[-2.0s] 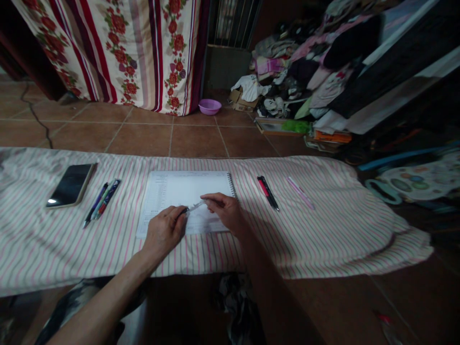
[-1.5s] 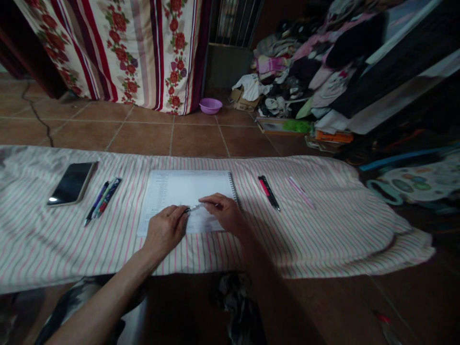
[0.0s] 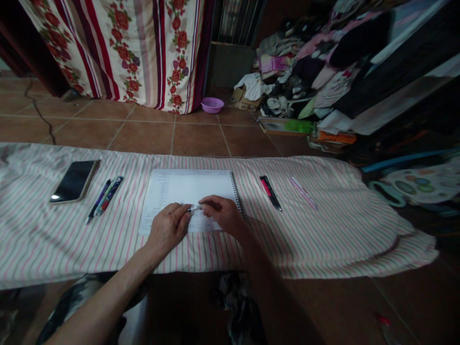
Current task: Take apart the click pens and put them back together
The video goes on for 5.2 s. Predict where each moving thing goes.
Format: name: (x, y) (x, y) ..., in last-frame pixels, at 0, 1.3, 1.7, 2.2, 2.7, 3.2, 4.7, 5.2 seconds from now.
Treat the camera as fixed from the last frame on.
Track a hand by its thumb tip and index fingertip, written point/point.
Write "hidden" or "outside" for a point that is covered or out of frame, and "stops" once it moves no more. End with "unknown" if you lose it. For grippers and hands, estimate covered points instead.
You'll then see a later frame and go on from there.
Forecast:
black and silver click pen: (193, 209) (192, 211) (192, 210) (190, 208) (190, 210) (191, 209) (181, 203) (180, 206)
left hand: (189, 214)/(192, 207) (191, 217)/(194, 211) (189, 214)/(191, 208) (188, 213)/(189, 207) (187, 215)/(190, 209) (188, 213)/(189, 208) (178, 207)/(181, 203) (177, 210)/(180, 204)
right hand: (203, 207)/(199, 204) (197, 203)/(201, 220) (202, 197)/(196, 214) (201, 207)/(196, 204) (198, 204)/(199, 216) (199, 203)/(194, 202) (191, 202)/(184, 197) (189, 204)/(184, 204)

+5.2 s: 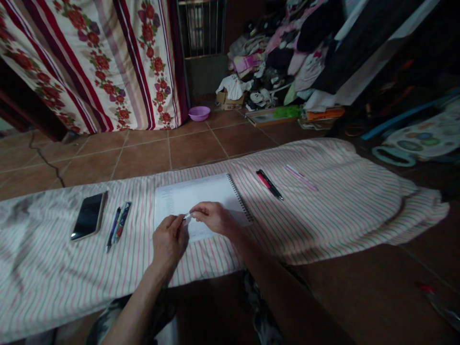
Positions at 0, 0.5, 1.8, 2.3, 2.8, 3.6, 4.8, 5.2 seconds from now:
black and silver click pen: (186, 218) (189, 217) (191, 222) (185, 313) outside hidden outside outside
left hand: (184, 223)/(185, 216) (185, 222)/(187, 215) (190, 228)/(193, 217) outside/(176, 302) unknown
right hand: (194, 214)/(189, 216) (196, 212)/(194, 218) (194, 222)/(198, 218) (213, 282)/(216, 260) outside unknown

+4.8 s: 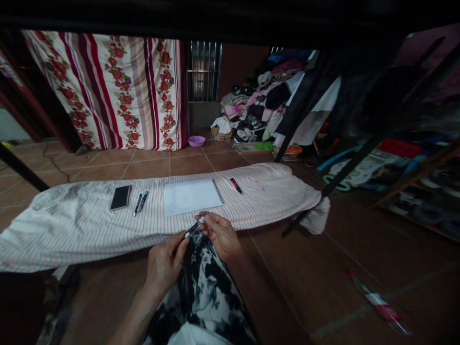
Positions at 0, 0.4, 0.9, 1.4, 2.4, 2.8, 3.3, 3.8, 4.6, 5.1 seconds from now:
black and silver click pen: (191, 230) (190, 230) (188, 235) (188, 241) (183, 238) (184, 239) (191, 237) (198, 234) (198, 240) (197, 253)
left hand: (186, 242)/(190, 234) (185, 243)/(189, 235) (185, 248)/(188, 240) (187, 249)/(191, 245) (179, 250)/(182, 240) (180, 251)/(182, 242) (187, 247)/(187, 239) (182, 250)/(195, 237) (187, 268)/(195, 246) (187, 299)/(194, 264)
right hand: (204, 216)/(201, 216) (202, 217)/(198, 214) (200, 220)/(197, 218) (200, 220)/(197, 221) (195, 219)/(193, 219) (196, 220)/(194, 220) (202, 218)/(200, 218) (211, 217)/(210, 216) (207, 214)/(206, 214) (204, 219)/(199, 219)

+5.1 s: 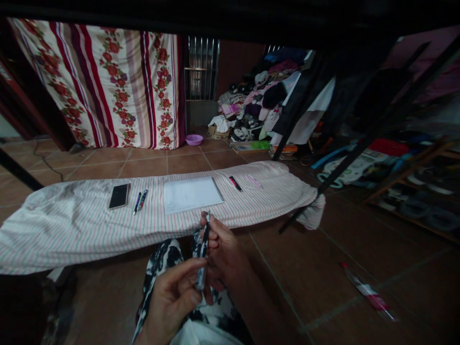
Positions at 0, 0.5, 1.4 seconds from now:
left hand: (198, 293)/(202, 259) (202, 292)/(203, 267) (198, 296)/(206, 270)

